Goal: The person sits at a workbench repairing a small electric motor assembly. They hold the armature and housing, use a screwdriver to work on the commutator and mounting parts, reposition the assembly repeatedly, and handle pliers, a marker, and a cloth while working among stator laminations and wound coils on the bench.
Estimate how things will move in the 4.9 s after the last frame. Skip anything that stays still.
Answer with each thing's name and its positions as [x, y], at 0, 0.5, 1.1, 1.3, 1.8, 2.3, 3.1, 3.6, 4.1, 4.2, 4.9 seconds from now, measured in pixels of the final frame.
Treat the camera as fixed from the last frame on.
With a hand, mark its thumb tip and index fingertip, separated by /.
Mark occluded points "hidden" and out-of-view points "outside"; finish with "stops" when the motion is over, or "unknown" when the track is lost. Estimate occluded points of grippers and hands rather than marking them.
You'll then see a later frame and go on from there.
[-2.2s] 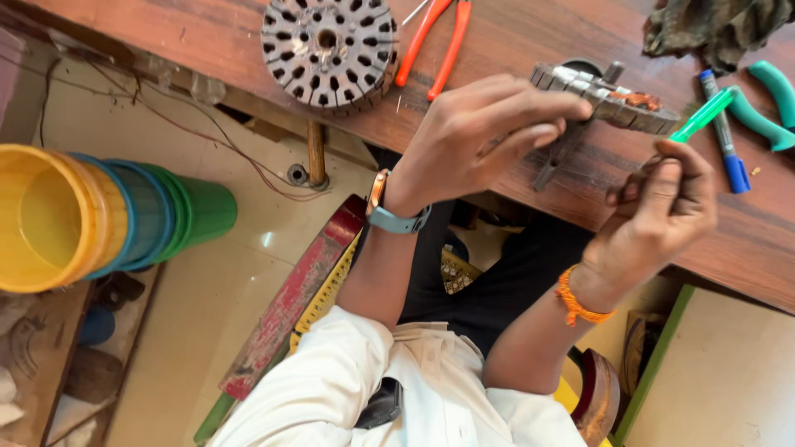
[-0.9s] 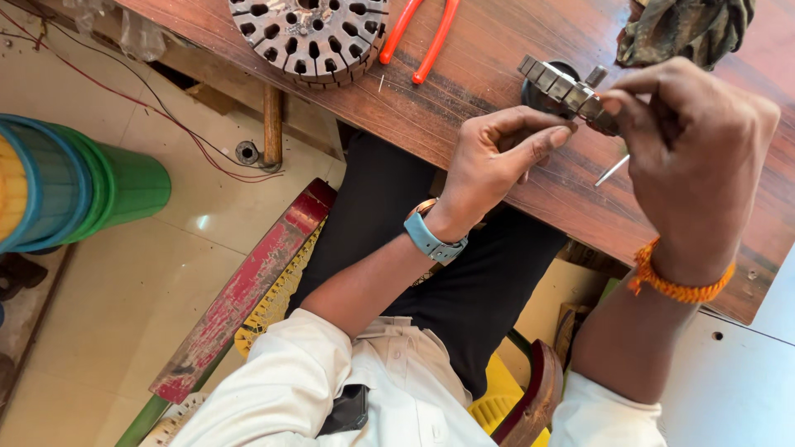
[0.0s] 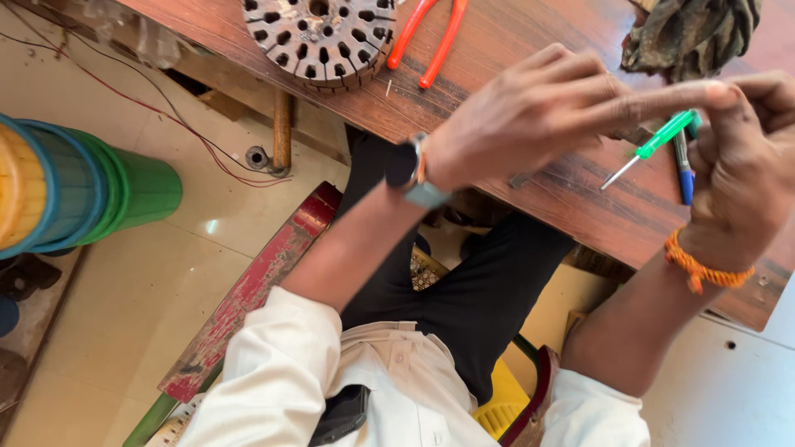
slotted motor stator with shaft and copper coils: [617, 130] [620, 134] [587, 114] [579, 113] [602, 110] [621, 129] [601, 105] [602, 101] [643, 125] [646, 126] [639, 134]
thin copper winding wire: hidden hidden hidden [602, 103] [670, 69] [667, 152] [646, 91] [635, 58] hidden hidden hidden
left hand: [613, 142]/[687, 76] [592, 135]/[661, 119] [558, 161]/[568, 146] [563, 143]/[569, 133] [582, 128]/[613, 98] [594, 119]/[662, 107] [544, 157]/[554, 144] [583, 121]/[583, 125] [606, 107]/[725, 90] [607, 98]/[721, 80] [563, 156]/[597, 157]
right hand: [718, 89]/[720, 102] [603, 180]/[602, 173] [626, 161]/[635, 169] [625, 99]/[627, 95] [699, 48]/[703, 53] [687, 156]/[697, 159] [602, 192]/[607, 192] [661, 35]/[659, 37] [786, 74]/[776, 95] [788, 117]/[778, 132] [541, 213]/[551, 214]

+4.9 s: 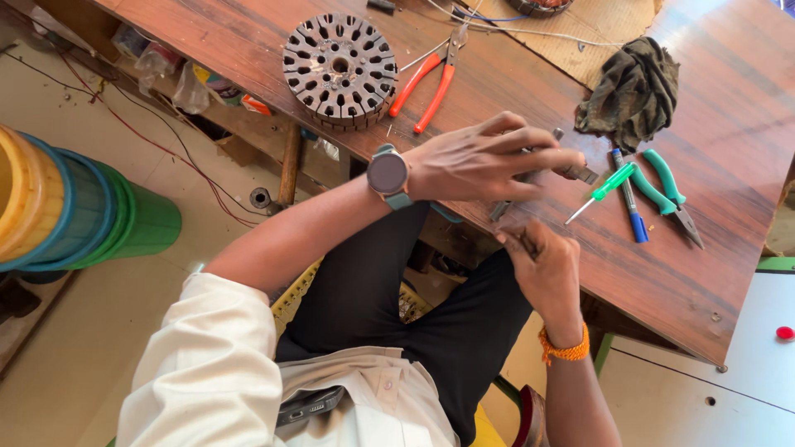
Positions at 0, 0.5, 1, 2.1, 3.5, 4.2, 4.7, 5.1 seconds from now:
slotted motor stator with shaft and copper coils: [565, 166] [545, 149] [547, 151] [562, 161] [551, 146] [570, 162] [563, 157] [564, 143]
thin copper winding wire: hidden hidden [589, 112] hidden [569, 114] hidden hidden hidden
left hand: [514, 183]/[537, 183] [516, 186]/[515, 174] [532, 161]/[533, 161] [535, 170]/[576, 174] [532, 159]/[532, 151] [550, 146]/[610, 127] [542, 156]/[571, 138] [542, 130]/[592, 110]
right hand: [502, 234]/[510, 235] [581, 191]/[585, 188] [606, 104]/[604, 102] [521, 244]/[527, 243] [575, 109]/[576, 105] [658, 145]/[656, 153] [535, 216]/[537, 213] [531, 207]/[533, 207]

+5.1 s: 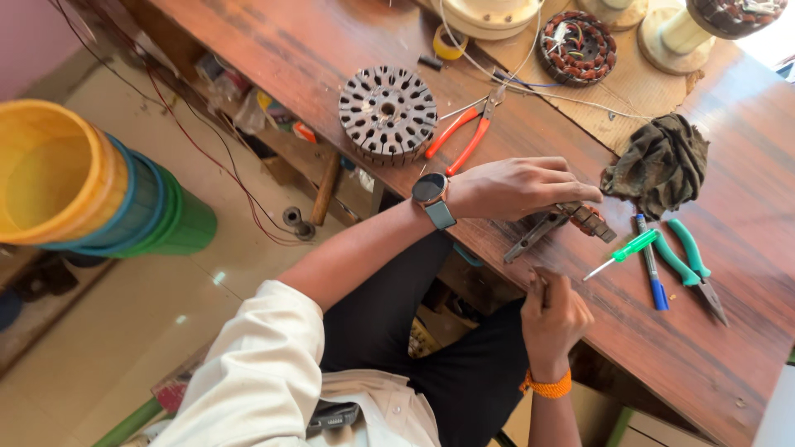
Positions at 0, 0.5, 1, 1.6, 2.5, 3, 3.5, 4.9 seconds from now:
slotted motor stator with shaft and copper coils: [578, 216] [586, 202] stops
left hand: [556, 203]/[603, 192] [561, 196]/[621, 189] [570, 207]/[651, 147] [511, 13]/[566, 36] [541, 58]/[578, 88] [584, 76]/[612, 113] [487, 28]/[558, 39] [472, 107]/[520, 136]
right hand: [540, 272]/[542, 273] [535, 271]/[537, 265] [527, 274]/[531, 267] [522, 276]/[553, 291] [557, 318]/[589, 331] [567, 309]/[573, 300] [571, 277]/[567, 280] [473, 266]/[499, 255]

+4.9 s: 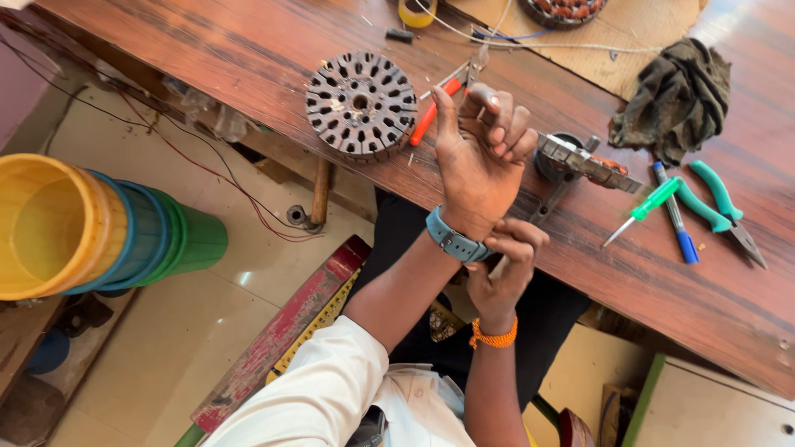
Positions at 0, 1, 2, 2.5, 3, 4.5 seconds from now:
slotted motor stator with shaft and copper coils: [585, 165] [594, 168] [603, 159] [623, 175] [616, 169] [612, 158]
thin copper winding wire: hidden hidden [611, 143] [621, 163] [631, 184] [646, 137]
left hand: [435, 87]/[491, 112] [558, 214]/[584, 205] [578, 175]/[580, 183] [604, 190]/[626, 157] [597, 186]/[644, 160] [596, 184]/[589, 175]
right hand: [464, 258]/[492, 241] [571, 237]/[563, 233] [624, 139]/[622, 136] [666, 134]/[667, 132] [639, 193]/[639, 186] [659, 123]/[659, 121]

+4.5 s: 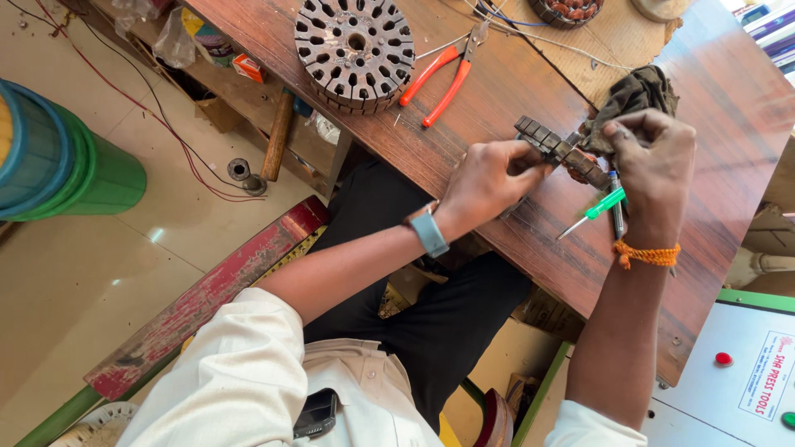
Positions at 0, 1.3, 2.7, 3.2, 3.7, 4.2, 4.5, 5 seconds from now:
slotted motor stator with shaft and copper coils: [563, 153] [579, 175] [549, 158] [555, 161] [565, 164] [570, 175] [570, 174] [558, 166]
thin copper winding wire: [598, 134] hidden [558, 149] [573, 143] [608, 145] [588, 186] [585, 175] [580, 160]
left hand: [551, 168]/[545, 160] [557, 153]/[638, 155] [528, 173]/[524, 176] [541, 187]/[540, 180] [552, 187]/[568, 164] [554, 166]/[635, 141] [549, 175]/[597, 174] [531, 211]/[536, 198]
right hand: [608, 125]/[608, 124] [567, 214]/[570, 211] [575, 143]/[570, 141] [584, 137]/[582, 134] [625, 142]/[623, 138] [601, 202]/[599, 197] [538, 218]/[538, 213] [567, 222]/[575, 219]

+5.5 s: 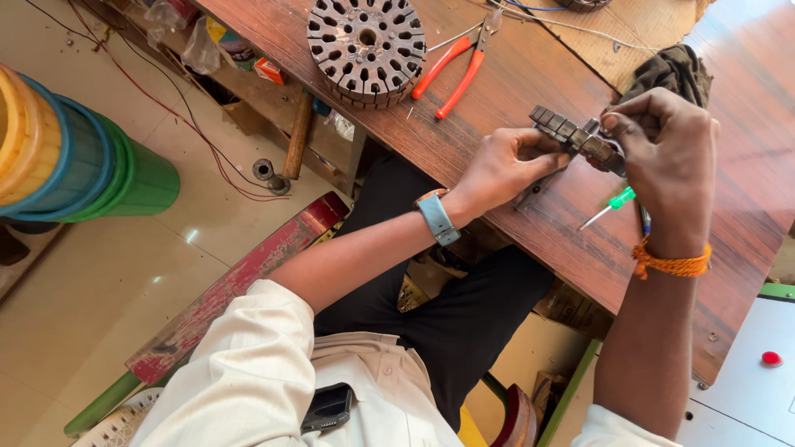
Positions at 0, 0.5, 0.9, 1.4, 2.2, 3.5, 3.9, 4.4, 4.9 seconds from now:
slotted motor stator with shaft and copper coils: [578, 139] [590, 151] [602, 162] [593, 153] [580, 146] hidden [612, 159] [612, 164] [583, 147]
thin copper winding wire: [598, 124] [645, 129] [635, 167] [591, 178] hidden [667, 174] [666, 164] hidden hidden
left hand: [566, 157]/[565, 153] [587, 159]/[643, 141] [582, 140]/[664, 132] [574, 163]/[653, 124] [562, 185]/[560, 172] [602, 144]/[681, 162] [601, 139]/[681, 122] [581, 162]/[637, 157] [571, 183]/[572, 171]
right hand: [613, 114]/[615, 113] [669, 131]/[669, 136] [655, 175]/[654, 167] [598, 189]/[597, 182] [614, 185]/[623, 188] [682, 174]/[689, 173] [686, 167]/[689, 169] [569, 210]/[568, 203] [628, 182]/[641, 185]

